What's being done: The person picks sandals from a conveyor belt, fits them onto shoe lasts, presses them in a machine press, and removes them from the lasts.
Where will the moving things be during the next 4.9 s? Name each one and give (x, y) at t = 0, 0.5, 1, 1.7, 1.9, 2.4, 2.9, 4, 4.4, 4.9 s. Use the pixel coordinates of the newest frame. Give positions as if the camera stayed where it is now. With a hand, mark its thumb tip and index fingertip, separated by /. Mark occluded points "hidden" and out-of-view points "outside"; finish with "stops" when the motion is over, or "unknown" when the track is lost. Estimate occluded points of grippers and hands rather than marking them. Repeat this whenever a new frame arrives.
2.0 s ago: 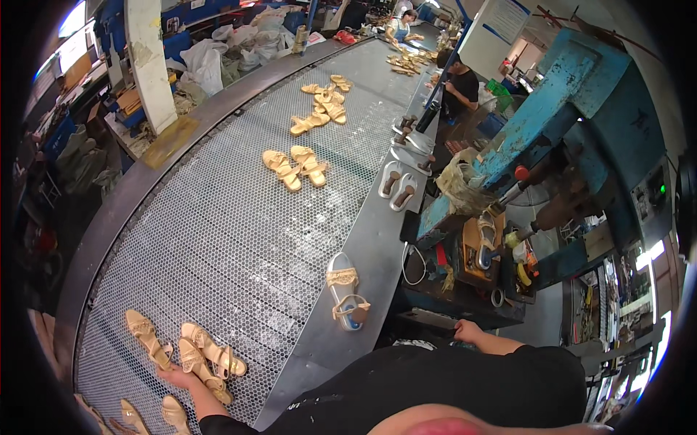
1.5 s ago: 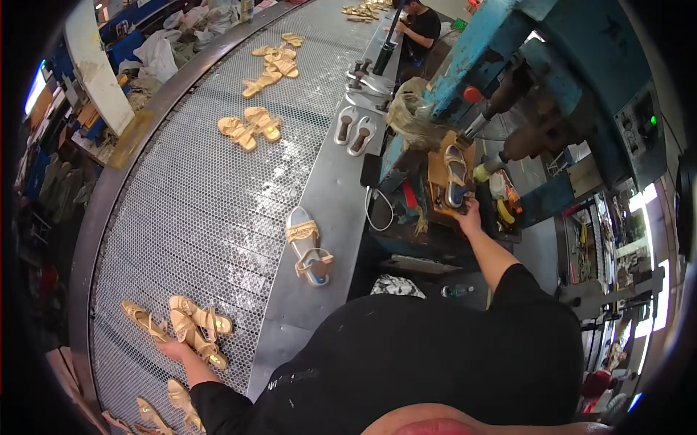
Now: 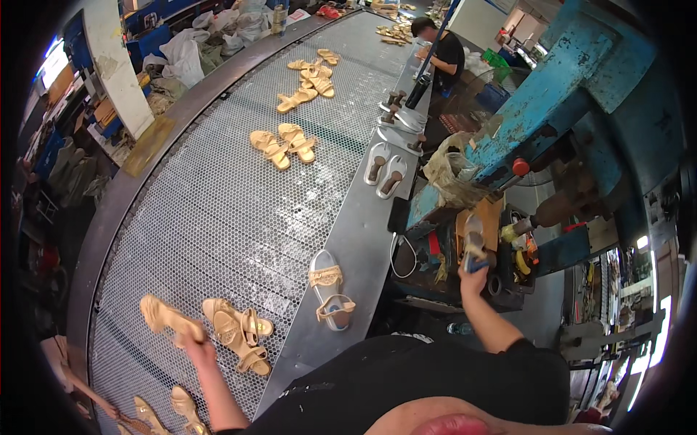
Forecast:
silver shoe last with blue heel: (474, 245) (354, 290) (452, 273) (479, 230) (479, 230) (479, 230) (479, 230) (479, 230) (480, 228) (438, 281)
silver shoe last with blue heel: (329, 290) (329, 290) (329, 290) (329, 290) (329, 290) (325, 302) (325, 291) (434, 301) (507, 315) (486, 254)
tan strappy sandal: (474, 237) (244, 165) stops
tan strappy sandal: (327, 281) (327, 281) (327, 281) (327, 281) (327, 281) (322, 292) (313, 274) (279, 148) stops
tan strappy sandal: (172, 320) (255, 269) (432, 261) (479, 217) (479, 217) (479, 217) (479, 217) (479, 217) (480, 218) (438, 275)
tan strappy sandal: (240, 341) (240, 341) (240, 341) (240, 341) (241, 326) (202, 352) (318, 329) (438, 294) (518, 309) (498, 246)
left hand: (187, 330)/(190, 322) (287, 273)/(287, 263) (435, 302)/(426, 281) (240, 370)/(220, 375) (238, 337)/(225, 331) (225, 364)/(222, 356) (330, 327)/(335, 314) (429, 302)/(427, 285) (473, 271)/(472, 240) (424, 319)/(430, 300)
right hand: (458, 268)/(477, 261) (381, 317)/(382, 295) (441, 303)/(456, 285) (446, 290)/(462, 274) (379, 327)/(381, 312) (331, 336)/(334, 307) (336, 308)/(332, 285) (437, 337)/(446, 312) (487, 337)/(502, 322) (470, 281)/(483, 268)

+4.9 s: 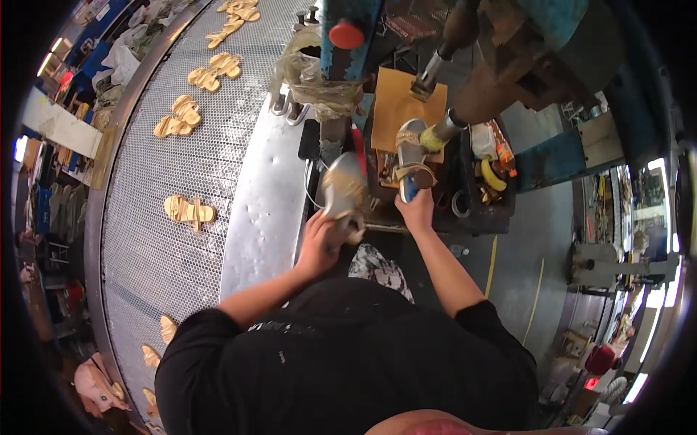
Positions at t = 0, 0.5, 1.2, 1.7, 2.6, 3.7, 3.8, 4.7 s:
silver shoe last with blue heel: (344, 198) (267, 226) (270, 237) stops
silver shoe last with blue heel: (412, 161) (418, 131) (419, 145) (423, 143) (248, 232) (420, 160) (419, 144) (427, 137)
tan strappy sandal: (344, 190) (263, 216) (266, 225) stops
tan strappy sandal: (412, 150) (415, 120) (416, 134) (421, 132) (262, 176) (161, 130) stops
tan strappy sandal: (190, 211) (190, 211) (187, 121) (198, 81) (225, 259) (417, 154) (415, 133) (419, 128)
tan strappy sandal: (168, 330) (168, 330) (168, 330) (168, 330) (168, 330) (168, 330) (168, 330) (170, 280)
left hand: (337, 242)/(335, 220) (257, 255)/(252, 230) (174, 154)/(155, 136) (227, 120)/(222, 110) (253, 253)/(264, 237) (344, 289)/(350, 275) (333, 288)/(339, 276) (193, 282)/(178, 288)
right hand: (401, 196)/(418, 180) (416, 155)/(441, 144) (412, 171)/(438, 156) (419, 172)/(448, 163) (288, 259)/(293, 230) (404, 192)/(424, 183) (404, 178)/(426, 169) (419, 163)/(450, 151)

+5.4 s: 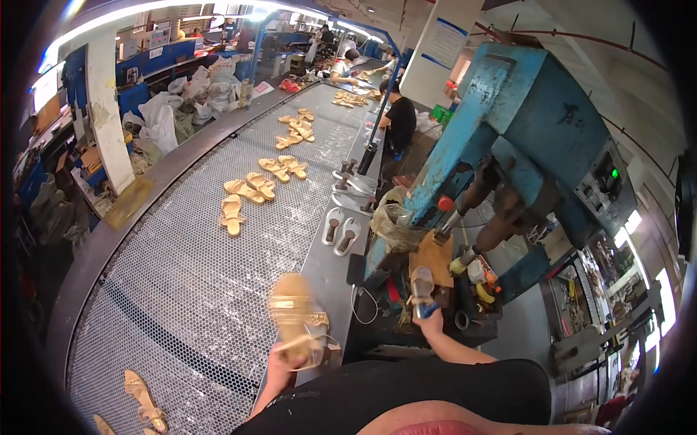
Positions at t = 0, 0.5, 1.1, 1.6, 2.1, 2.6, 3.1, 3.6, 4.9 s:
silver shoe last with blue heel: (316, 339) (316, 339) (316, 339) (316, 339) (316, 339) (315, 332) (321, 315) (331, 318) (475, 337)
silver shoe last with blue heel: (423, 294) (333, 317) (431, 301) (435, 265) (436, 269) (436, 269) (436, 269) (436, 269) (439, 263)
tan strappy sandal: (317, 324) (317, 324) (317, 324) (317, 324) (317, 324) (314, 322) (318, 308) (321, 309) (207, 294)
tan strappy sandal: (421, 285) (226, 233) stops
tan strappy sandal: (296, 321) (282, 310) (429, 296) (433, 256) (435, 258) (435, 258) (435, 258) (435, 258) (439, 252)
tan strappy sandal: (144, 400) (144, 400) (144, 400) (144, 400) (144, 400) (160, 369) (337, 345) (303, 370) (482, 323)
left hand: (308, 356)/(301, 343) (297, 324)/(302, 314) (396, 348)/(388, 322) (373, 373)/(371, 362) (217, 430)/(197, 424) (175, 387)/(160, 386) (303, 361)/(300, 347) (319, 372)/(324, 361) (441, 295)/(436, 271)
right hand: (413, 319)/(430, 305) (348, 348)/(348, 325) (419, 330)/(432, 313) (426, 288)/(441, 281) (373, 368)/(370, 359) (315, 369)/(326, 344) (328, 363)/(331, 342) (333, 343)/(340, 323) (465, 363)/(476, 352)

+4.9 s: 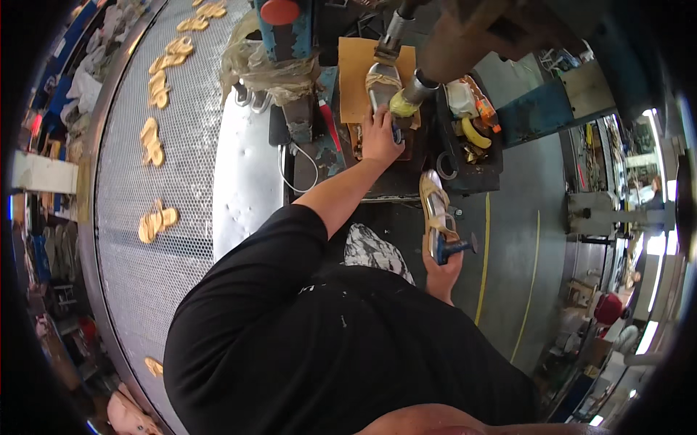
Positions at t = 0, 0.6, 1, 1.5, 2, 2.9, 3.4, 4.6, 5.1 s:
silver shoe last with blue heel: (439, 217) (387, 105) (403, 88) (402, 106) (370, 162) (349, 188) (394, 111) (390, 117) (390, 117)
silver shoe last with blue heel: (384, 100) (238, 237) (238, 245) (238, 245) (238, 245) (238, 245) (238, 245) (220, 248) (281, 236)
tan strappy sandal: (383, 84) (232, 228) (233, 233) (233, 233) (233, 233) (233, 233) (233, 233) (207, 236) (138, 227)
tan strappy sandal: (435, 212) (383, 88) (394, 81) (391, 96) (352, 158) (147, 189) stops
tan strappy sandal: (159, 373) (159, 373) (159, 373) (159, 373) (150, 356) (338, 180) (389, 94) stops
tan strappy sandal: (155, 366) (155, 366) (155, 366) (155, 366) (155, 366) (155, 366) (155, 366) (186, 339) (218, 279)
left hand: (401, 142)/(387, 109) (272, 262)/(247, 254) (264, 270)/(236, 264) (197, 366)/(196, 374) (168, 352)/(168, 352) (359, 228)/(351, 197) (253, 288)/(240, 281) (232, 294)/(239, 276) (275, 237)/(282, 219)
right hand: (428, 249)/(445, 234) (377, 142)/(398, 128) (396, 110)/(421, 102) (397, 133)/(436, 120) (370, 192)/(400, 168) (355, 231)/(372, 198) (382, 149)/(406, 131) (236, 278)/(228, 252) (316, 285)/(312, 256)

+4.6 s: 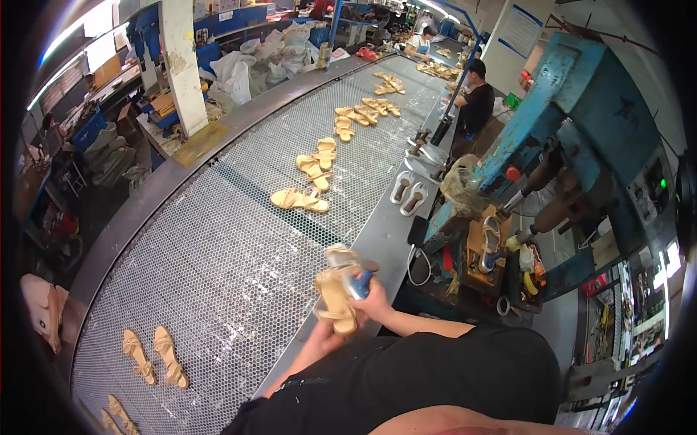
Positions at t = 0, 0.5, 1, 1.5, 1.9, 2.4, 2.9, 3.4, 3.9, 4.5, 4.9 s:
silver shoe last with blue heel: (490, 245) (490, 245) (492, 238) (419, 282) (355, 289) (357, 290) (357, 290) (357, 290) (357, 290) (361, 284) (358, 293)
silver shoe last with blue heel: (351, 272) (423, 281) (499, 322) (488, 257) (483, 246) (490, 239) (486, 251) (422, 276) (453, 285) (490, 254) (496, 247)
tan strappy sandal: (342, 259) (292, 202) stops
tan strappy sandal: (491, 234) (491, 234) (492, 230) (419, 275) (353, 282) (355, 282) stops
tan strappy sandal: (335, 301) (411, 262) (504, 310) (490, 249) (483, 237) (491, 228) (488, 243) (402, 260) (316, 194) stops
tan strappy sandal: (170, 356) (170, 356) (170, 356) (170, 356) (170, 356) (170, 356) (188, 318) (403, 292) (452, 274) (494, 244) (498, 236)
left hand: (333, 311)/(343, 303) (410, 282)/(413, 276) (484, 275)/(486, 250) (405, 323)/(397, 305) (360, 328)/(349, 306) (221, 372)/(206, 366) (200, 337)/(188, 339) (388, 304)/(395, 295) (435, 301)/(433, 288) (380, 318)/(375, 295) (275, 347)/(256, 334)
right hand: (351, 300)/(359, 278) (427, 323)/(435, 301) (482, 346)/(498, 333) (471, 284)/(484, 276) (475, 267)/(498, 261) (480, 260)/(499, 255) (470, 270)/(494, 267) (416, 299)/(426, 283) (441, 322)/(449, 303) (470, 278)/(487, 271) (477, 275)/(496, 267)

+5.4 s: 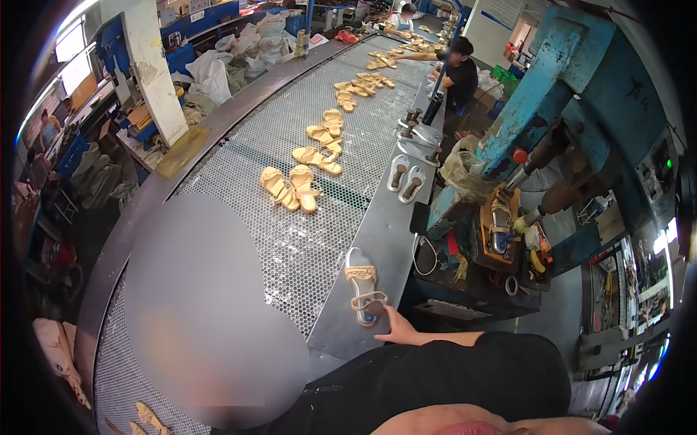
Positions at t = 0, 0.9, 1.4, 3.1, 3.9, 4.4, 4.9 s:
silver shoe last with blue heel: (363, 287) (367, 276) (399, 294) (497, 228) stops
tan strappy sandal: (362, 276) (361, 266) (263, 221) stops
tan strappy sandal: (185, 356) (218, 333) (303, 285) (505, 218) stops
left hand: (196, 372)/(184, 381) (226, 352)/(224, 349) (313, 274)/(312, 262) (351, 333)/(341, 314) (346, 335)/(337, 316) stops
right hand: (377, 333)/(383, 310) (376, 306)/(387, 289) (416, 317)/(412, 290) (478, 249)/(494, 246) (484, 251)/(501, 251) stops

